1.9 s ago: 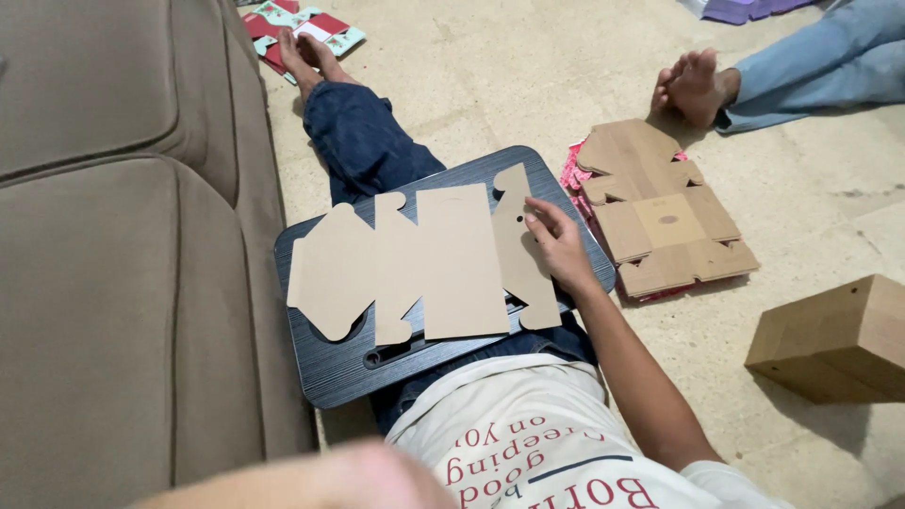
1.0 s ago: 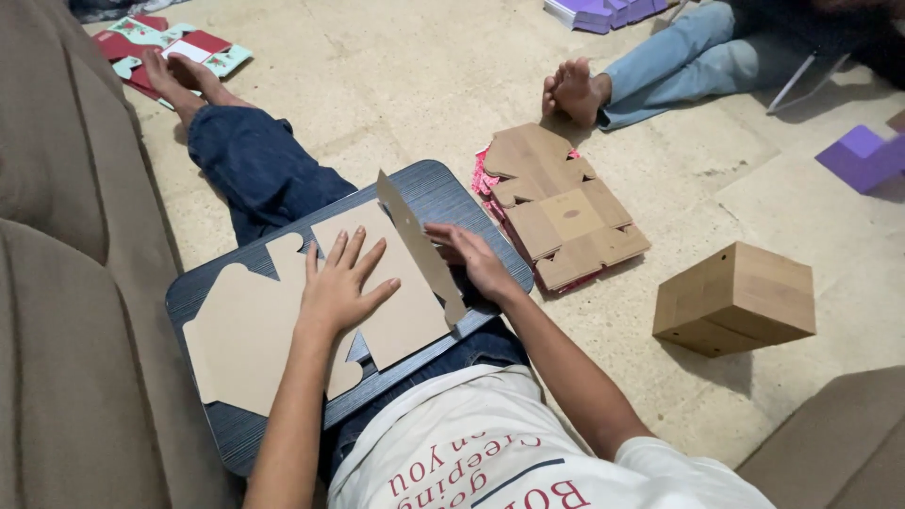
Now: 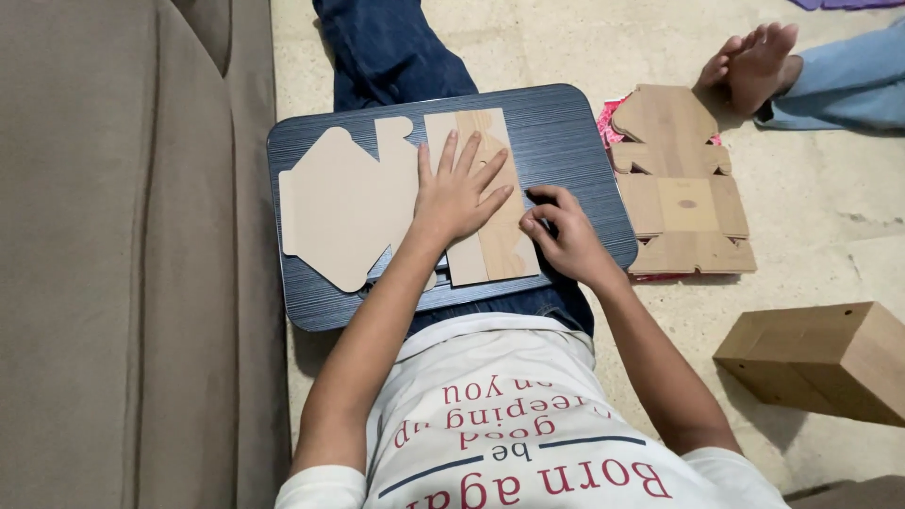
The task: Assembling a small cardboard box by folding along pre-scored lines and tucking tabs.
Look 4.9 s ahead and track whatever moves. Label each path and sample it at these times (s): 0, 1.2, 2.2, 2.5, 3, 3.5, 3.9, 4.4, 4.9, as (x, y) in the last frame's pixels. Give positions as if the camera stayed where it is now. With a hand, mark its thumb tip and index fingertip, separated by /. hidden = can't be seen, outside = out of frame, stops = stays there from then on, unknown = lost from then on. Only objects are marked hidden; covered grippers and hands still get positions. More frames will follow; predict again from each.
die-cut brown cardboard box blank: (413, 201) (415, 202) (444, 190) (436, 189) (442, 187) (453, 188) stops
left hand: (510, 188)/(504, 155) (508, 188)/(502, 148) (505, 147)/(504, 102) (464, 137)/(461, 124) (442, 162)/(448, 140) (502, 185)/(462, 142) (499, 192)/(485, 149) stops
right hand: (526, 223)/(524, 223) (510, 147)/(512, 152) (537, 163)/(519, 141) (460, 185)/(460, 141) (447, 195)/(445, 157) (507, 205)/(512, 177) (516, 218)/(518, 220) (512, 185)/(514, 191) (509, 142)/(511, 153)

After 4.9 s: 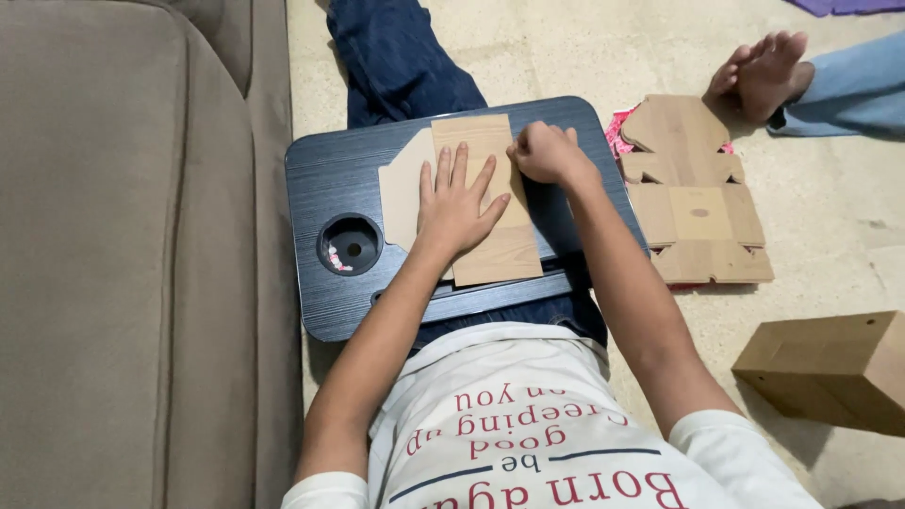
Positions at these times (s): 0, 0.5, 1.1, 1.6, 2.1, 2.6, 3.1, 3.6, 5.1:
die-cut brown cardboard box blank: (464, 199) (474, 202) (457, 194) (470, 188) (485, 191) (490, 193) (509, 192) (534, 189) (523, 188)
left hand: (509, 196)/(493, 160) (464, 136)/(461, 128) (436, 131)/(443, 134) (385, 125)/(413, 91) (417, 138)/(471, 118) (409, 156)/(370, 148) (370, 128)/(351, 133) (486, 172)/(466, 158) (484, 213)/(460, 182)
right hand: (518, 152)/(521, 163) (518, 243)/(525, 200) (502, 275)/(521, 201) (544, 234)/(578, 184) (580, 231)/(596, 185) (624, 206)/(666, 178) (487, 252)/(488, 219) (518, 229)/(498, 212) (488, 240)/(486, 210)

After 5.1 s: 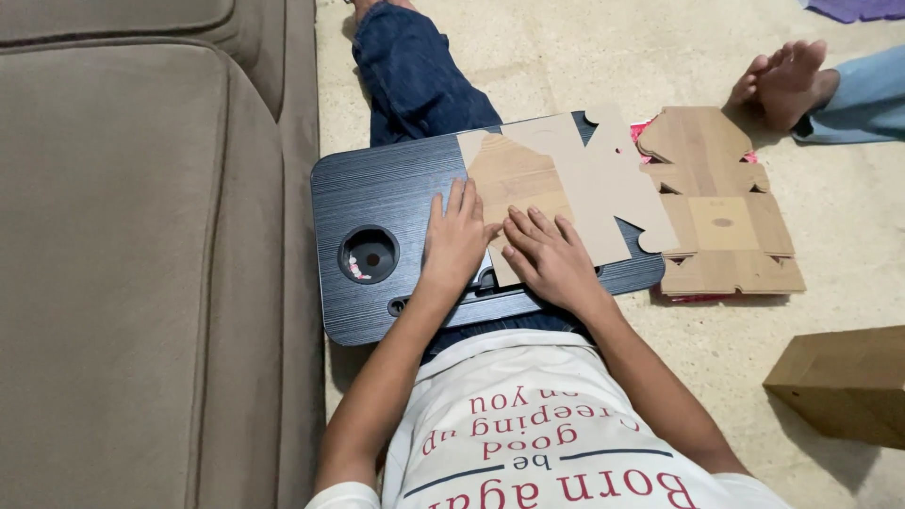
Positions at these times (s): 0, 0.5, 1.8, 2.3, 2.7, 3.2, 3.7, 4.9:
die-cut brown cardboard box blank: (537, 201) (543, 197) (516, 208) (458, 204) (439, 203) stops
left hand: (500, 226)/(477, 196) (528, 279)/(490, 239) (504, 269)/(480, 214) (423, 248)/(400, 220) (496, 228)/(490, 197) (524, 214)/(529, 199) (538, 224)/(539, 189) (539, 218)/(546, 209)
right hand: (503, 251)/(502, 222) (506, 254)/(502, 226) (595, 204)/(577, 196) (599, 254)/(592, 226) (583, 249)/(568, 227) (559, 220)/(571, 206) (556, 220)/(573, 187) (544, 239)/(538, 231)

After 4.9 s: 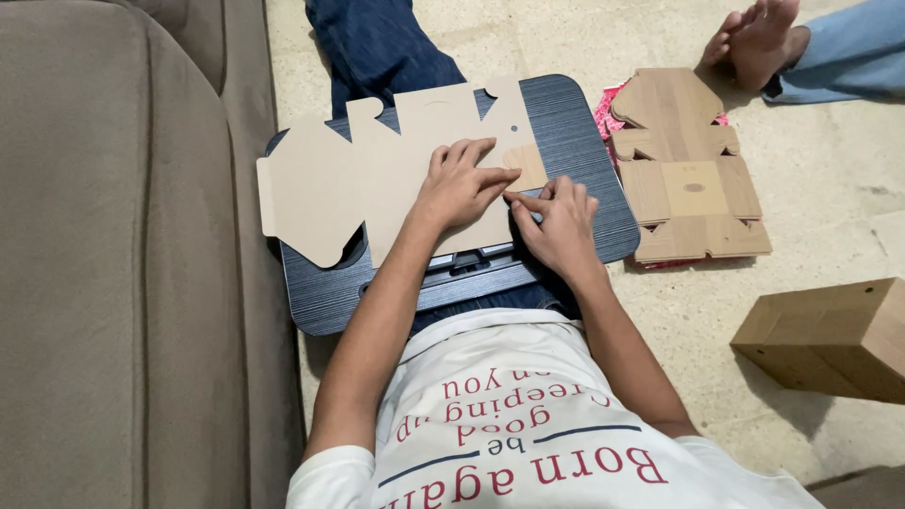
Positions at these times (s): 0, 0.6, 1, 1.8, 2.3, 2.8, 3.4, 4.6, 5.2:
die-cut brown cardboard box blank: (399, 173) (400, 175) (399, 175) (419, 170) (425, 182) (428, 182) (433, 180) stops
left hand: (509, 186)/(516, 177) (509, 184)/(519, 175) (451, 170)/(450, 154) (470, 160)/(459, 137) (479, 186)/(462, 154) (488, 156)/(464, 130) (490, 171)/(479, 142) (491, 168)/(480, 142) (472, 145)/(471, 128)
right hand: (515, 208)/(508, 201) (560, 195)/(553, 187) (562, 195)/(557, 189) (541, 222)/(552, 214) (540, 201)/(548, 167) (495, 223)/(494, 203) (493, 229)/(483, 218) (527, 196)/(524, 188) (551, 177)/(546, 170)

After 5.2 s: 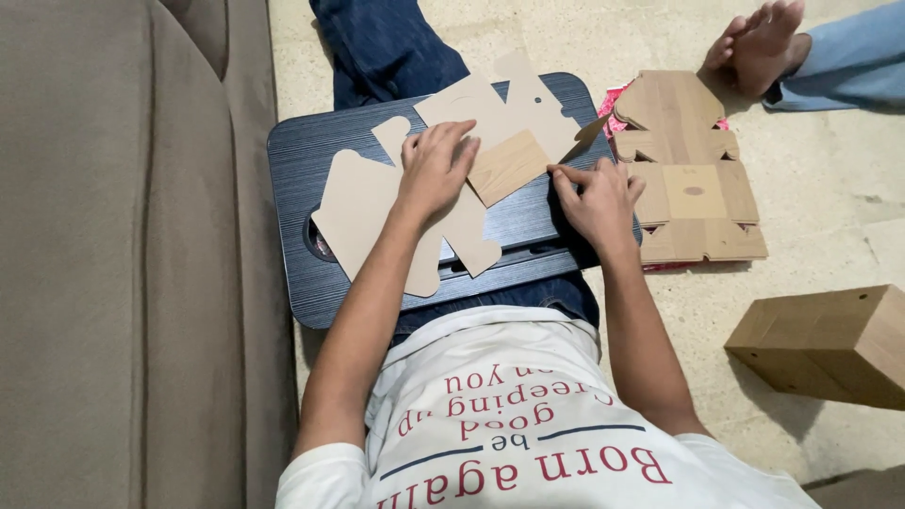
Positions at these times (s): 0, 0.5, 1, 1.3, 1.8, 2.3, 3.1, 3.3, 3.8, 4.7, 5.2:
die-cut brown cardboard box blank: (440, 174) (441, 173) (440, 175) (445, 171) (458, 171) (456, 169) (456, 170) (458, 170) (457, 176) (463, 169) (446, 154)
left hand: (479, 141)/(477, 123) (494, 188)/(486, 155) (494, 196)/(484, 158) (492, 188)/(489, 152) (479, 201)/(479, 156) (482, 192)/(486, 169) (482, 193)/(484, 169) (482, 193)/(484, 170) (464, 173)/(472, 147) (497, 191)/(486, 157) (486, 169)/(468, 136)
right hand: (556, 176)/(551, 168) (575, 171)/(568, 171) (532, 233)/(530, 235) (507, 255)/(506, 238) (480, 257)/(473, 236) (488, 242)/(481, 232) (504, 213)/(499, 209) (511, 207)/(506, 200) (523, 200)/(519, 200) (510, 263)/(499, 243) (480, 277)/(479, 244)

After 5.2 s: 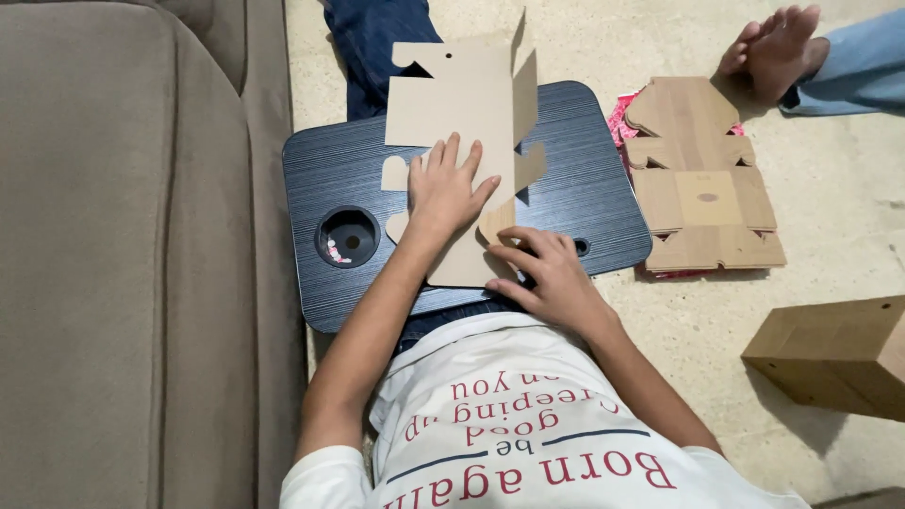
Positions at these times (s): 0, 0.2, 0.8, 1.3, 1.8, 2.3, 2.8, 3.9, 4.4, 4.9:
die-cut brown cardboard box blank: (457, 163) (452, 168) (446, 163) (444, 161) (444, 161) (444, 162) (443, 162) (465, 173) (476, 145) (429, 183)
left hand: (497, 177)/(479, 145) (501, 173)/(472, 153) (500, 194)/(459, 147) stops
right hand: (490, 284)/(489, 251) (522, 257)/(512, 238) (520, 194)/(522, 188) (513, 169)/(516, 175) (527, 184)/(529, 191) (524, 182)/(525, 191) (546, 222)/(550, 232) (599, 181)/(618, 177) (609, 166)/(621, 155) (573, 173)/(581, 157)

